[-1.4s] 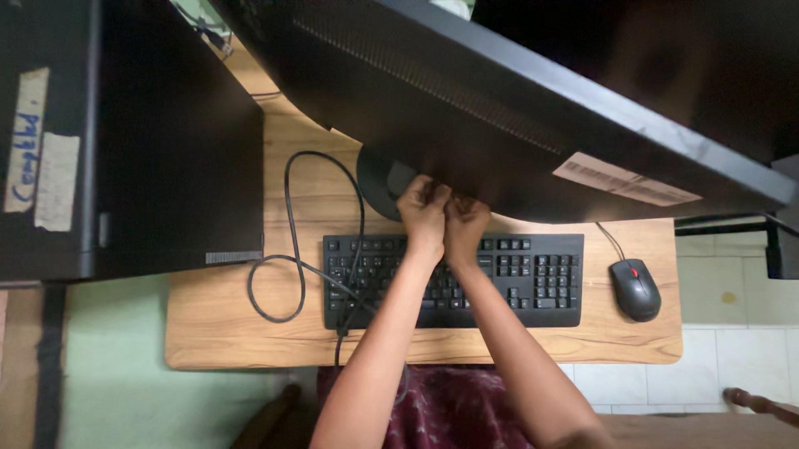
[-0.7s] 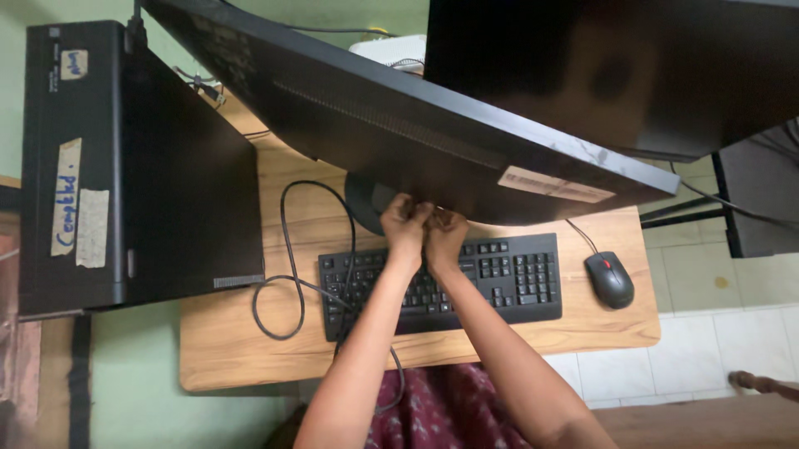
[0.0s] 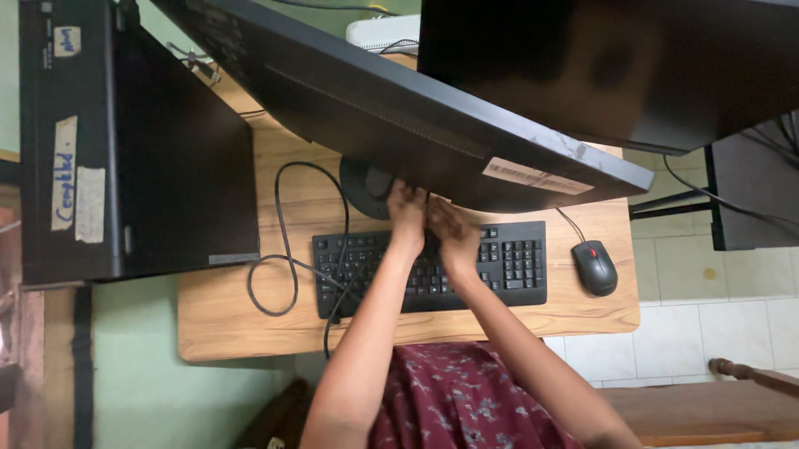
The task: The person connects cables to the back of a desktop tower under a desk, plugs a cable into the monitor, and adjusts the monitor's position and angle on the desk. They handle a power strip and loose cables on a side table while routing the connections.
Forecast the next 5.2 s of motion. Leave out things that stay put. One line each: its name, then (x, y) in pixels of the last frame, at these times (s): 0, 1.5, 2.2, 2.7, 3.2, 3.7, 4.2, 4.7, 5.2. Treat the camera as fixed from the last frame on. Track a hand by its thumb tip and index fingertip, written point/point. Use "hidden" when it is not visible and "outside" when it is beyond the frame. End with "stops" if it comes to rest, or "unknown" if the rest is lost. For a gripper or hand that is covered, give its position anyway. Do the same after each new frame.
black monitor with white barcode sticker: (402, 118) (402, 118) (402, 118) (402, 118) (402, 118) (367, 117) (367, 115) stops
left hand: (423, 189)/(415, 170) (411, 185)/(411, 187) (413, 188)/(413, 187) (410, 187)/(409, 180) (422, 189)/(418, 176) (428, 194)/(419, 174) (419, 192)/(415, 185) (425, 195)/(414, 177) (426, 194)/(412, 168)
right hand: (434, 218)/(438, 198) (418, 192)/(418, 189) (419, 192)/(417, 193) (442, 230)/(426, 219) (465, 159)/(467, 112) (447, 155)/(455, 96) (444, 152)/(454, 94) stops

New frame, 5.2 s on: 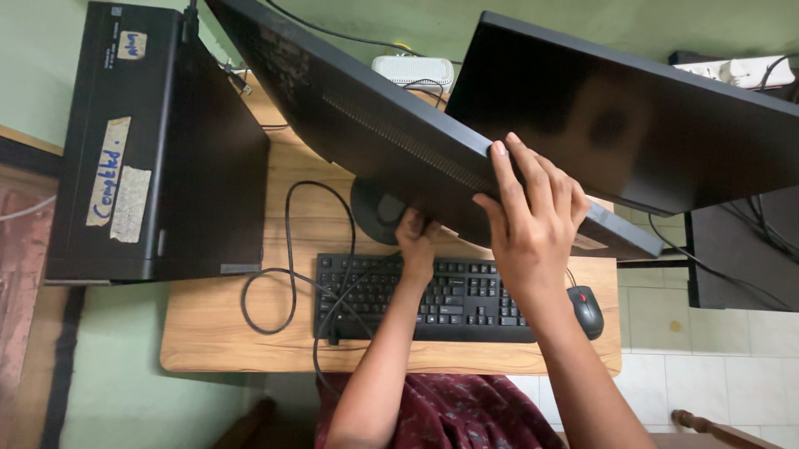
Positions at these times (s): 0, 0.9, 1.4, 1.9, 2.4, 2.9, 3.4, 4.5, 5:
black monitor with white barcode sticker: (406, 147) (403, 149) (398, 153) (404, 148) (403, 150) (401, 151) (401, 138) (424, 146) (410, 139)
black video cable: (291, 273) (292, 273) (291, 275) (290, 270) (289, 273) (287, 272) (285, 277) (276, 297) (274, 298)
left hand: (439, 224)/(429, 197) (437, 222)/(428, 202) (436, 219)/(426, 206) (431, 223)/(423, 212) (423, 218)/(418, 209) (431, 228)/(424, 209) (421, 222)/(425, 222) (428, 219)/(423, 208) (424, 218)/(419, 208)
right hand: (479, 193)/(499, 145) (479, 193)/(501, 143) (477, 191)/(497, 143) (477, 186)/(497, 140) (472, 187)/(494, 143) (471, 188)/(492, 143) (472, 185)/(492, 138) (473, 184)/(484, 141) (470, 187)/(475, 136)

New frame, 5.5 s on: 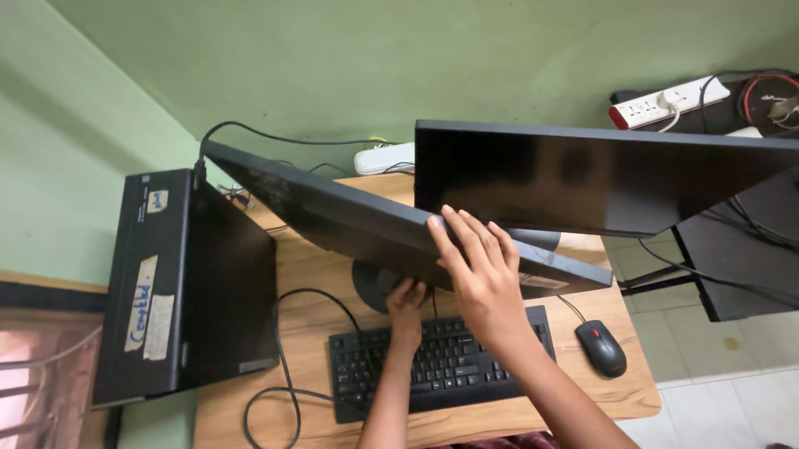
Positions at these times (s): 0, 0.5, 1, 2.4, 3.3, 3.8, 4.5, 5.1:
black monitor with white barcode sticker: (393, 231) (394, 233) (378, 243) (377, 231) (350, 234) (337, 237) (347, 234) (351, 294)
black video cable: (292, 390) (293, 392) (290, 393) (288, 390) (283, 388) (283, 388) (282, 384) (259, 393)
left hand: (424, 285)/(418, 275) (423, 286)/(418, 272) (423, 283)/(416, 274) (422, 284)/(411, 278) (415, 281)/(406, 276) (414, 282)/(408, 276) (418, 282)/(410, 276) (389, 309)/(380, 292)
right hand: (444, 261)/(436, 220) (446, 260)/(434, 219) (444, 259)/(435, 221) (441, 253)/(432, 213) (436, 251)/(428, 212) (433, 250)/(425, 211) (439, 250)/(432, 211) (389, 321)/(391, 280)

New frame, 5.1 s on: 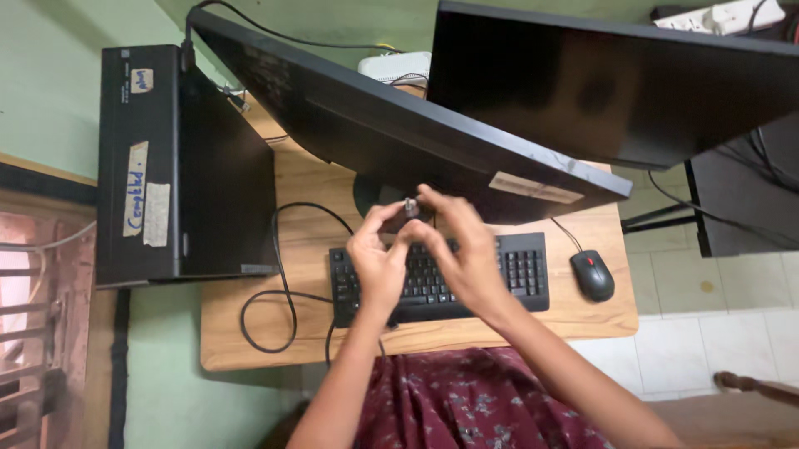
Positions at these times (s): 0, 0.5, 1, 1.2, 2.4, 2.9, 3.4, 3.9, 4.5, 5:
black monitor with white barcode sticker: (399, 137) (399, 137) (462, 180) (445, 169) (434, 173) (419, 176) (404, 191) (372, 193) (376, 187) (382, 146)
black monitor with thin bezel: (599, 90) (599, 90) (599, 90) (599, 90) (599, 90) (599, 90) (599, 90) (599, 90) (599, 90) (631, 96)
black video cable: (290, 294) (387, 320) (434, 310) (439, 314) (446, 313) (447, 328) (453, 328) (380, 335) (421, 265) (487, 249)
left hand: (418, 225)/(409, 208) (402, 208)/(392, 188) (447, 140)/(416, 89) (461, 150)/(424, 108) (414, 101)/(388, 110) (458, 164)/(375, 109) (439, 213)/(396, 153) (376, 219)/(360, 152) (369, 215)/(344, 149) (457, 88)/(444, 78)
right hand: (420, 234)/(425, 192) (590, 255)/(560, 266) (585, 208)/(596, 199) (577, 206)/(582, 202) (503, 286)/(500, 259) (523, 243)/(492, 239) (455, 254)/(436, 250) (392, 268)/(382, 257) (556, 157)/(532, 150) (698, 177)/(726, 191)

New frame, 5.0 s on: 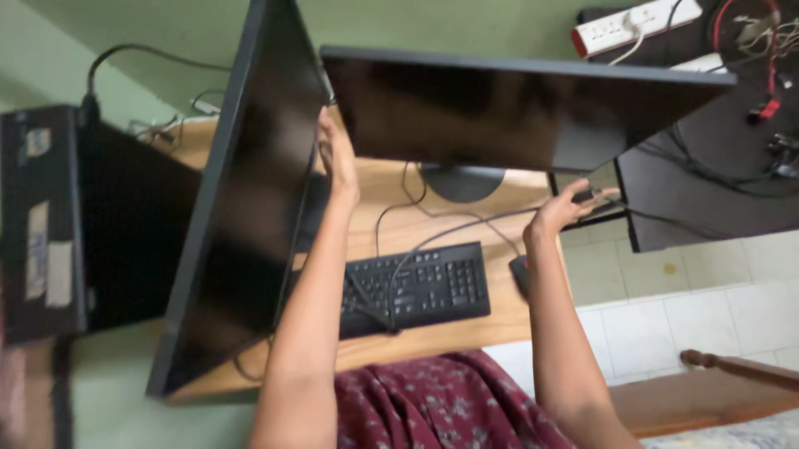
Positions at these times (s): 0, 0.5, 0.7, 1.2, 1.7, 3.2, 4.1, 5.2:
black monitor with white barcode sticker: (243, 200) (243, 200) (243, 200) (243, 200) (243, 200) (305, 212) (375, 263) (474, 247)
black monitor with thin bezel: (506, 110) (504, 100) (510, 92) (525, 80) (581, 156) stops
black video cable: (402, 264) (425, 253) (423, 258) (421, 258) (352, 323) (240, 322) (245, 339) (324, 325)
left hand: (331, 117)/(328, 105) (327, 83)/(334, 76) (334, 58)/(359, 56) (352, 32)/(365, 44) (264, 204)/(203, 151) (303, 334)/(276, 272) (401, 376)/(406, 315) (506, 357)/(522, 343)
right hand: (586, 182)/(617, 192) (597, 162)/(621, 158) (597, 164)/(622, 161) (598, 185)/(617, 184) (399, 214)/(377, 211) (350, 239)/(339, 238) (426, 278)/(430, 275) (528, 288)/(518, 284)

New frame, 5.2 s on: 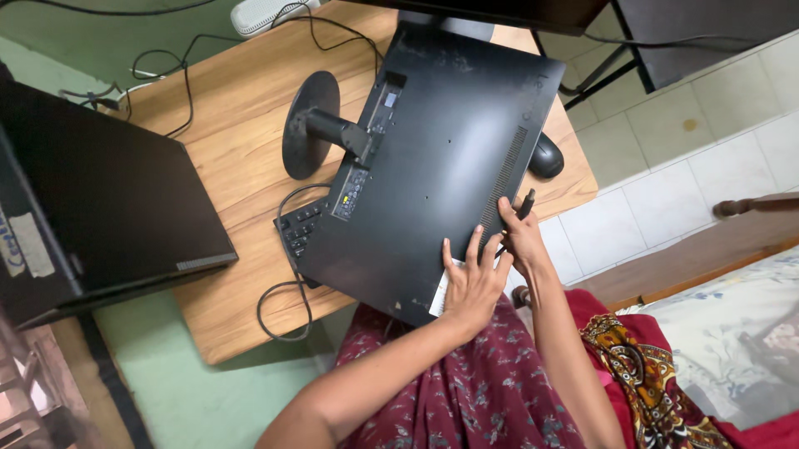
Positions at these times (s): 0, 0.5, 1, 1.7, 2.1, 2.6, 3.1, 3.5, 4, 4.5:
black monitor with white barcode sticker: (437, 168) (425, 173) (421, 174) (413, 180) (401, 187) (415, 187) (424, 199) (430, 183) (418, 187) (343, 180)
black video cable: (300, 284) (299, 287) (301, 293) (309, 298) (308, 297) (269, 304) (280, 318) (283, 302) (279, 291) (223, 232)
left hand: (491, 275)/(504, 257) (487, 265)/(494, 250) (473, 263)/(478, 246) (347, 283)/(370, 282) (344, 278)/(376, 278) (366, 272)/(383, 291) (374, 284)/(385, 285) (378, 281)/(388, 284) (314, 292)/(346, 312) (227, 238)/(227, 227)
right hand: (503, 200)/(494, 200) (496, 195)/(487, 201) (488, 196)/(482, 203) (489, 193)/(480, 205) (514, 274)/(500, 288) (361, 275)/(372, 317) (377, 179)/(364, 208) (370, 168)/(356, 195) (379, 147)/(365, 169) (369, 142)/(364, 157)

